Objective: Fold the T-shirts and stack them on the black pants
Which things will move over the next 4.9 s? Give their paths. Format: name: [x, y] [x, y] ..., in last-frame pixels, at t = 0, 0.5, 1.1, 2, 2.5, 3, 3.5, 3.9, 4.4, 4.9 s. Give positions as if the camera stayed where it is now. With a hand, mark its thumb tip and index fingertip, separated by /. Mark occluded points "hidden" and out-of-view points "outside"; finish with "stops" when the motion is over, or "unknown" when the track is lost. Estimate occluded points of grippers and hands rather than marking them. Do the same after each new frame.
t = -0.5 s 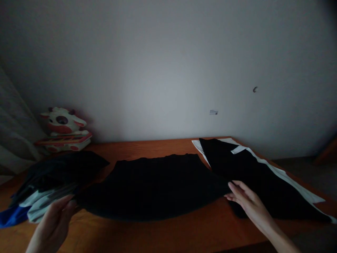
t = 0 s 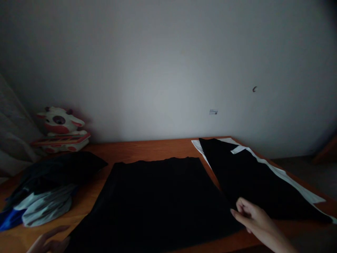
black T-shirt with small white logo: [155, 204] [155, 199] [155, 199] [158, 194] [178, 194] [228, 172] [250, 172] [214, 165] stops
right hand: [229, 210]/[242, 218] [181, 191]/[179, 181] [176, 171]/[180, 162] [188, 166]/[190, 164] [197, 177]/[197, 174] [256, 195]/[263, 195] [261, 185]/[264, 187] [200, 179]/[200, 181] [168, 169]/[170, 176] [166, 171]/[171, 179]

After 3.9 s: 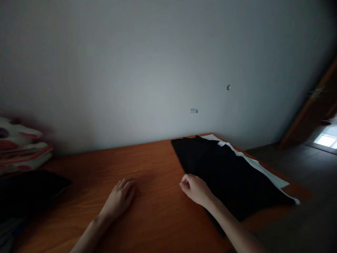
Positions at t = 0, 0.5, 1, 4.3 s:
black T-shirt with white neck tag: [29, 191] [29, 191] [29, 191] [131, 170]
left hand: [137, 190]/[138, 185] [85, 181]/[88, 181] [54, 191]/[56, 194] [106, 181]/[103, 181]
right hand: [182, 183]/[183, 185] [148, 177]/[152, 184] [147, 179]/[153, 187] unknown

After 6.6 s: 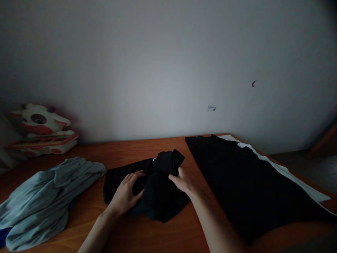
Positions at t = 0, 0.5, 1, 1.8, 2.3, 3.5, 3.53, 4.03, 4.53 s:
dark T-shirt with grey pattern: [150, 193] [147, 203] [144, 185] [139, 188] [148, 186] [144, 211] [144, 210] [146, 211] [142, 211]
black T-shirt with white neck tag: [137, 172] [157, 169] [157, 159] [144, 158] [158, 160] [147, 159] [147, 159] [147, 159] [144, 161]
left hand: [143, 187]/[145, 176] [145, 187]/[146, 189] [93, 174]/[100, 183] [118, 167]/[116, 173] [127, 169]/[126, 166] [118, 168]/[109, 163] [122, 170]/[113, 164] [107, 171]/[106, 171] unknown

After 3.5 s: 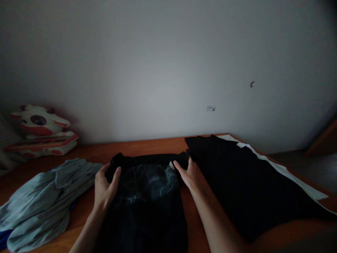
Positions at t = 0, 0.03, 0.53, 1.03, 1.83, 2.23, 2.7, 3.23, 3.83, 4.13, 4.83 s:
black T-shirt with white neck tag: [147, 160] [147, 159] [148, 159] [145, 162] [138, 161] [138, 161] [138, 161] [148, 162] [149, 162] [154, 182] [151, 176]
left hand: [119, 168]/[110, 163] [123, 170]/[114, 164] [108, 171]/[107, 171] unknown
right hand: [176, 162]/[187, 154] [176, 163]/[187, 154] [193, 156]/[192, 154] [184, 159]/[186, 156] [178, 162]/[180, 162] [186, 158]/[185, 159] [223, 157]/[215, 153] [190, 158]/[206, 151] [194, 159]/[193, 155] [204, 155]/[203, 153] [175, 176]/[176, 171]

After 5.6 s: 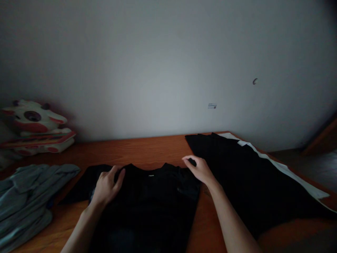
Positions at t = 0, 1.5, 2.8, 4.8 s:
left hand: [125, 171]/[124, 171] [124, 176]/[131, 166] [126, 172]/[125, 164] [104, 179]/[110, 179]
right hand: [188, 160]/[185, 159] [176, 171]/[165, 160] [177, 169]/[173, 159] [187, 162]/[192, 171]

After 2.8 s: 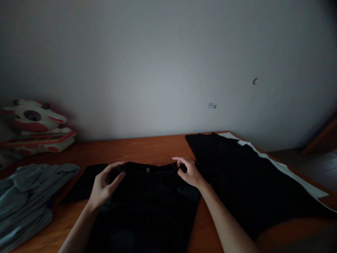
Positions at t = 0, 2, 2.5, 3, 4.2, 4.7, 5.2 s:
dark T-shirt with grey pattern: [145, 216] [145, 216] [145, 216] [145, 216] [150, 213] [147, 230] [153, 214]
black T-shirt with white neck tag: [148, 179] [149, 181] [150, 195] [150, 159] stops
left hand: [126, 172]/[124, 163] [103, 179]/[109, 178] [97, 201]/[99, 217] [123, 186]/[127, 179] unknown
right hand: [177, 168]/[172, 159] [187, 161]/[192, 171] [204, 185]/[213, 194] [180, 174]/[180, 169] [215, 199]/[212, 200] [225, 180]/[219, 186] [217, 200]/[211, 187]

